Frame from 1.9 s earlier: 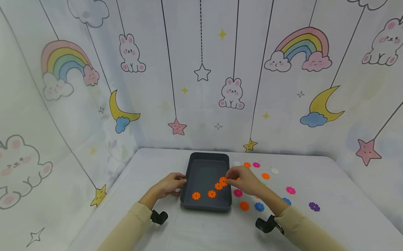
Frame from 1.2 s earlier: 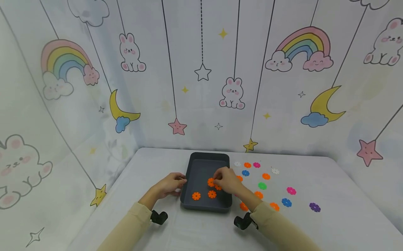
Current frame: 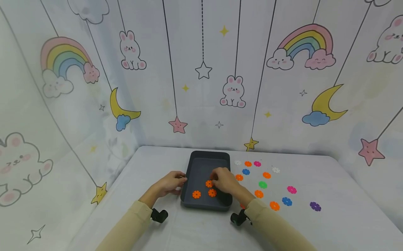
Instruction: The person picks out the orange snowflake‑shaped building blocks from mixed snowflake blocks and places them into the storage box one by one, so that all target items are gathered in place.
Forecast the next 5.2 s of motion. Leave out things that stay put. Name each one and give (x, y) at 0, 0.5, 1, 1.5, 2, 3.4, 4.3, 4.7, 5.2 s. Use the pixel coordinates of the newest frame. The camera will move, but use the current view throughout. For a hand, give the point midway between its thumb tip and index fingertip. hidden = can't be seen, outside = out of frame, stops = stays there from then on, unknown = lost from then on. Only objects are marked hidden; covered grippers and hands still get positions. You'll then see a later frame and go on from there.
orange snowflake block: (266, 175) (266, 175) (266, 175) (266, 175) (266, 175) (268, 174) (260, 173) (251, 174) (239, 175)
right hand: (212, 181) (226, 177) (247, 175) (259, 171) (268, 174) (272, 175) (263, 173) (254, 174) (241, 175)

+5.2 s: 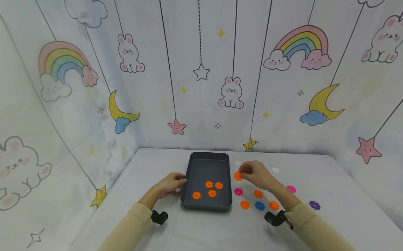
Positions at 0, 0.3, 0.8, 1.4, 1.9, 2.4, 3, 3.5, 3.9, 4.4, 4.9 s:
orange snowflake block: (238, 175) (228, 177) (211, 181) (202, 189) stops
right hand: (241, 175) (231, 176) (214, 180) (205, 188) (204, 189) (206, 186) (227, 186) (256, 189) (274, 202) (277, 206) (277, 201)

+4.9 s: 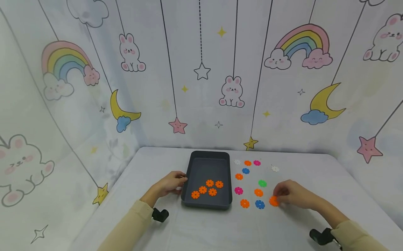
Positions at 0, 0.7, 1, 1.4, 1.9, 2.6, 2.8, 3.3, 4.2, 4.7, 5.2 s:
orange snowflake block: (275, 201) (258, 187) (247, 183) (234, 181) (220, 179) (205, 181) (202, 181) (196, 183) stops
right hand: (277, 200) (260, 187) (249, 183) (237, 179) (224, 179) (208, 181) (204, 181) (198, 181) (196, 184) (199, 181) (212, 180)

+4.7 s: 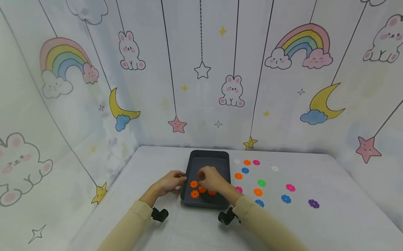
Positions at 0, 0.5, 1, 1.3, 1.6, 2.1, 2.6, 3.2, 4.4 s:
orange snowflake block: (247, 162) (247, 162) (247, 162) (247, 162) (247, 162) (246, 163) (247, 163) (248, 162) (236, 161)
right hand: (198, 181) (211, 180) (225, 177) (239, 167) (247, 162) (251, 163) (250, 164) (251, 164) (239, 162)

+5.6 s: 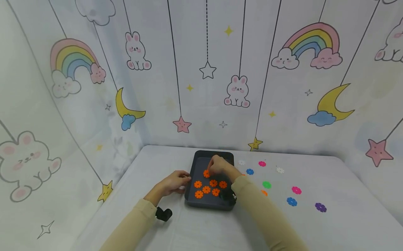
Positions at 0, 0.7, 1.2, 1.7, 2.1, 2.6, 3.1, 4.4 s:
orange snowflake block: (243, 178) (243, 178) (243, 178) (243, 178) (243, 178) (243, 177) (242, 177) (236, 172)
right hand: (210, 173) (208, 174) (212, 169) (228, 170) (247, 172) (248, 177) (245, 178) (239, 172)

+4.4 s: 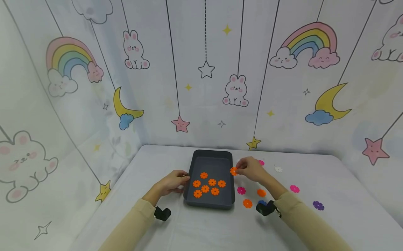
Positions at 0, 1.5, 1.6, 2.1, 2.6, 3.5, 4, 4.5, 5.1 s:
orange snowflake block: (234, 171) (215, 172) stops
right hand: (238, 171) (217, 171) (217, 172) (216, 171) (219, 169) (249, 183) (251, 199) (248, 205) (249, 202)

